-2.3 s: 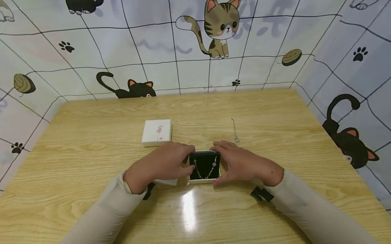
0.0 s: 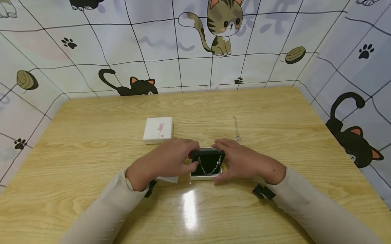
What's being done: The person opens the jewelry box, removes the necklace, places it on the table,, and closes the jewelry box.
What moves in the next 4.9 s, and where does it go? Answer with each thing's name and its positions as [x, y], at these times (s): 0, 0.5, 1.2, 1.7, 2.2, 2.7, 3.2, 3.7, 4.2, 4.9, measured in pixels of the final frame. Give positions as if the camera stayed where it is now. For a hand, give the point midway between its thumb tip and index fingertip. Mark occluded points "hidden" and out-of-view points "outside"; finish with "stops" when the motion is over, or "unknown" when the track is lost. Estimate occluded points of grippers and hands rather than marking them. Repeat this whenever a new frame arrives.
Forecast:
black foam insert: [208, 163] [208, 162] [208, 161] [209, 161] [209, 161] [210, 160] [209, 157] [206, 150] [207, 148] [209, 151]
silver beaded necklace: [210, 172] [211, 172] [213, 171] [213, 170] [214, 171] [215, 170] [215, 166] [213, 158] [213, 154] [214, 147]
left hand: [198, 161] [199, 160] [200, 159] [201, 159] [203, 158] [204, 159] [204, 155] [202, 147] [203, 146] [208, 150]

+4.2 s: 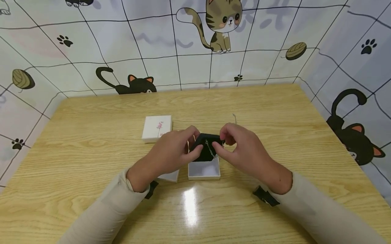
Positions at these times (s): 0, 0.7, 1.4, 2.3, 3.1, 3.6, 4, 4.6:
black foam insert: [206, 147] [208, 150] [210, 156] stops
silver beaded necklace: [213, 153] [213, 146] [215, 144] [215, 144] [218, 145] [221, 158] stops
left hand: [202, 145] [208, 149] [208, 153] stops

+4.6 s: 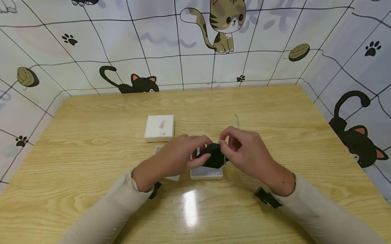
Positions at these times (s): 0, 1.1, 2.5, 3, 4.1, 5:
black foam insert: [212, 156] [211, 148] [206, 134] [205, 141] [201, 146] [200, 149]
silver beaded necklace: [226, 160] [225, 154] [219, 137] [218, 138] [214, 147] [213, 150]
left hand: [213, 153] [207, 145] [197, 131] [205, 139] [212, 144] [211, 146]
right hand: [224, 143] [225, 139] [228, 131] [224, 137] [221, 137] [219, 142]

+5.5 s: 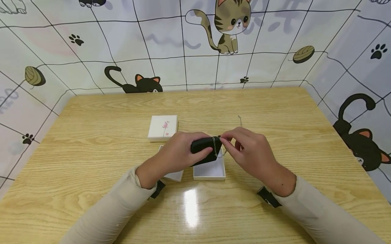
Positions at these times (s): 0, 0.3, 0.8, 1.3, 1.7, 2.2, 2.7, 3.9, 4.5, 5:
black foam insert: [205, 150] [205, 151] [207, 152] [207, 152] [207, 152] [207, 152] [207, 153] [208, 154] [213, 169] [212, 182]
silver beaded necklace: [218, 152] [218, 153] [219, 154] [220, 154] [223, 155] [226, 154] [228, 156] stops
left hand: [215, 148] [215, 150] [216, 152] [216, 151] [216, 152] [216, 151] [216, 152] [216, 154] [222, 169] [220, 180]

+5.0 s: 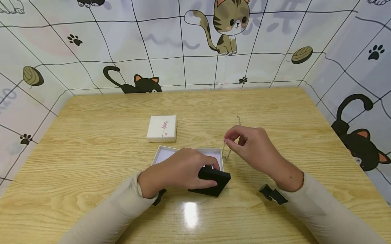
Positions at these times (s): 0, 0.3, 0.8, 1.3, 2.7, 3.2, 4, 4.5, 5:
black foam insert: [211, 182] [209, 180] [202, 183] stops
silver beaded necklace: [229, 153] [227, 155] [227, 157] [224, 161] [222, 163] [236, 163] [234, 142] [230, 134] [231, 129]
left hand: [219, 180] [217, 178] [219, 163] [221, 159] [216, 156] [215, 155] [217, 156] stops
right hand: [228, 142] [228, 145] [226, 146] [222, 150] [228, 155] [244, 153] [242, 131] [238, 119] [236, 115]

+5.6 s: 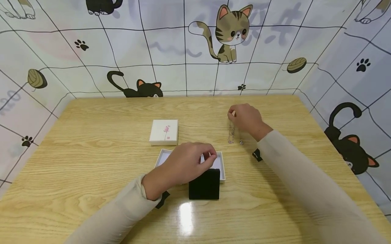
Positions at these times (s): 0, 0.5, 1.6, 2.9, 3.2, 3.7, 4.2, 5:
black foam insert: [204, 184] [204, 184] [205, 189] [209, 173] stops
white jewelry box base: [214, 165] [214, 165] [214, 167] [212, 176] stops
left hand: [218, 159] [217, 161] [209, 173] [216, 157] [217, 158] [216, 160] [217, 161] [212, 163]
right hand: [232, 116] [232, 140] [220, 166] [222, 177] [223, 179] [223, 176] stops

